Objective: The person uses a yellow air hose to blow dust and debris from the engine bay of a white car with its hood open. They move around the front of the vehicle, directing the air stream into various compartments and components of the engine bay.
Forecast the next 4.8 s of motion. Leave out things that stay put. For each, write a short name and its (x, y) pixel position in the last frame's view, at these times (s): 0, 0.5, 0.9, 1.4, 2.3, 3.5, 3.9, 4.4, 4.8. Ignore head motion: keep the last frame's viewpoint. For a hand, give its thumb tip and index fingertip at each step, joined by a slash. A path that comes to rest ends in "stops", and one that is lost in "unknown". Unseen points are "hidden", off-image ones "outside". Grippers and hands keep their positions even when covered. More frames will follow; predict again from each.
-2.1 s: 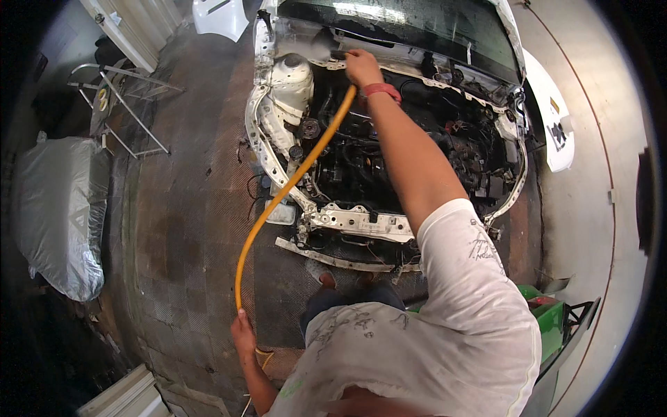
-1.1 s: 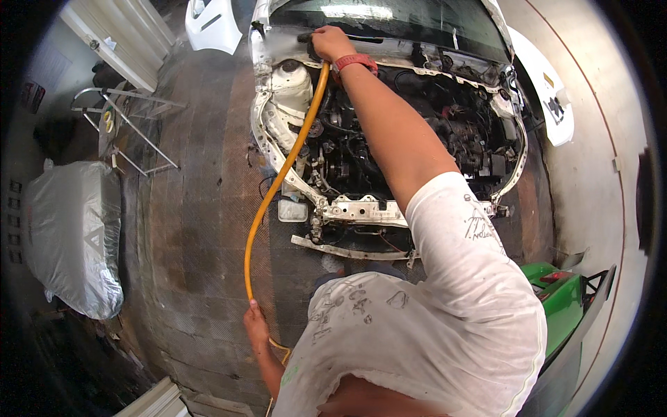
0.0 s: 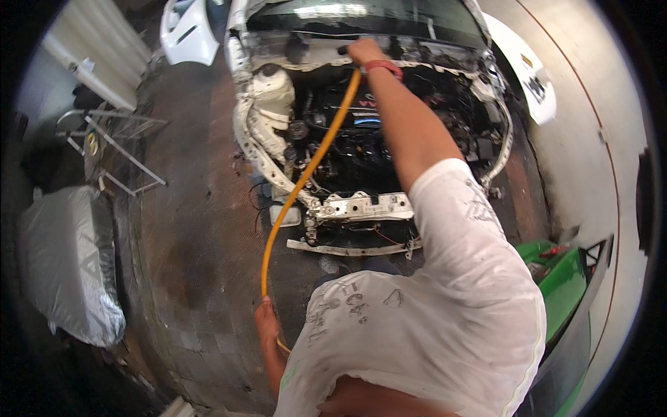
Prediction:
yellow hose with spray nozzle: (304, 178) (295, 172) (318, 166) (368, 164) (349, 117) (390, 145) (415, 148) (420, 126) (442, 137)
left hand: (265, 297)/(271, 312) (258, 299)/(264, 315) (265, 286)/(269, 303) (293, 271)/(291, 292) (319, 242)/(320, 265) (340, 241)/(337, 264) (361, 236)/(353, 257) (359, 235)/(355, 259) (374, 236)/(367, 258)
right hand: (353, 53)/(353, 51) (327, 53)/(327, 53) (389, 55)/(390, 55) (454, 70)/(454, 70) (401, 37)/(404, 36) (445, 65)/(448, 65) (483, 69)/(482, 68) (476, 50)/(479, 49) (507, 67)/(506, 67)

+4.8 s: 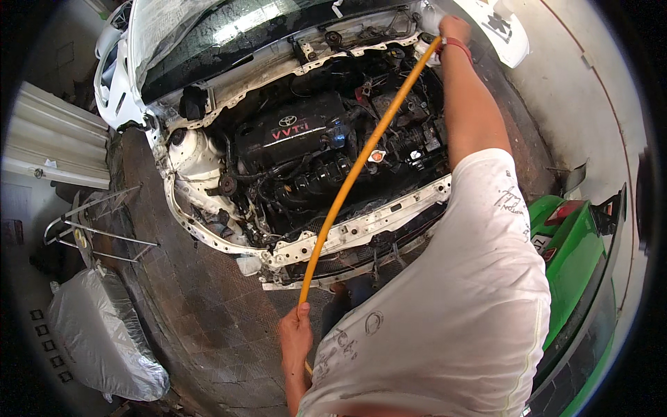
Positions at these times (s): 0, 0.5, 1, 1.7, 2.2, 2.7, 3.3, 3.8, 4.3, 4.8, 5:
yellow hose with spray nozzle: (359, 166) (366, 176) (330, 206) (352, 180) (357, 168) (351, 179) (238, 263) (194, 305) (180, 327) (162, 330) (155, 318)
left hand: (303, 304)/(306, 321) (311, 315)/(312, 331) (290, 346)/(296, 360) (300, 313)/(303, 330) (311, 298)/(313, 315) (303, 311)/(307, 325) (266, 371)/(279, 381) (246, 381)/(259, 390) (240, 385)/(253, 394) (236, 387)/(249, 394) (228, 386)/(241, 393)
right hand: (445, 18)/(444, 18) (437, 24)/(439, 26) (376, 33)/(377, 28) (423, 29)/(422, 26) (434, 24)/(437, 20) (404, 17)/(404, 13) (222, 93)/(222, 88) (142, 133)/(149, 125) (122, 208)/(127, 192) (94, 225)/(98, 207) (98, 207)/(104, 191)

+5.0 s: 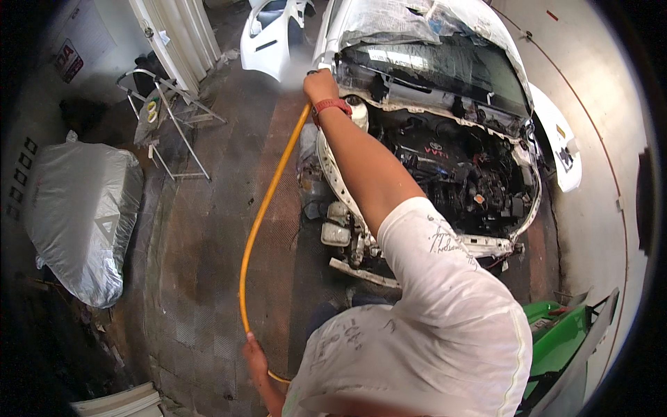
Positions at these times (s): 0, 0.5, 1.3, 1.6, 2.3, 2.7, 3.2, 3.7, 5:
yellow hose with spray nozzle: (265, 204) (236, 175) (200, 129) (202, 140) (192, 136) (183, 154) (170, 158) (175, 125) (199, 145)
left hand: (249, 334)/(257, 349) (203, 288)/(210, 303) (165, 217)/(168, 231) (163, 215)/(165, 231) (152, 208)/(154, 225) (143, 216)/(145, 231) (139, 224)/(140, 239) (147, 207)/(149, 223) (151, 207)/(149, 220)
right hand: (311, 76)/(318, 74) (312, 57)/(319, 61) (285, 4)/(295, 2) (279, 54)/(285, 53) (261, 75)/(269, 72) (267, 91)/(277, 88) (241, 84)/(251, 81) (217, 54)/(223, 52) (268, 98)/(281, 96)

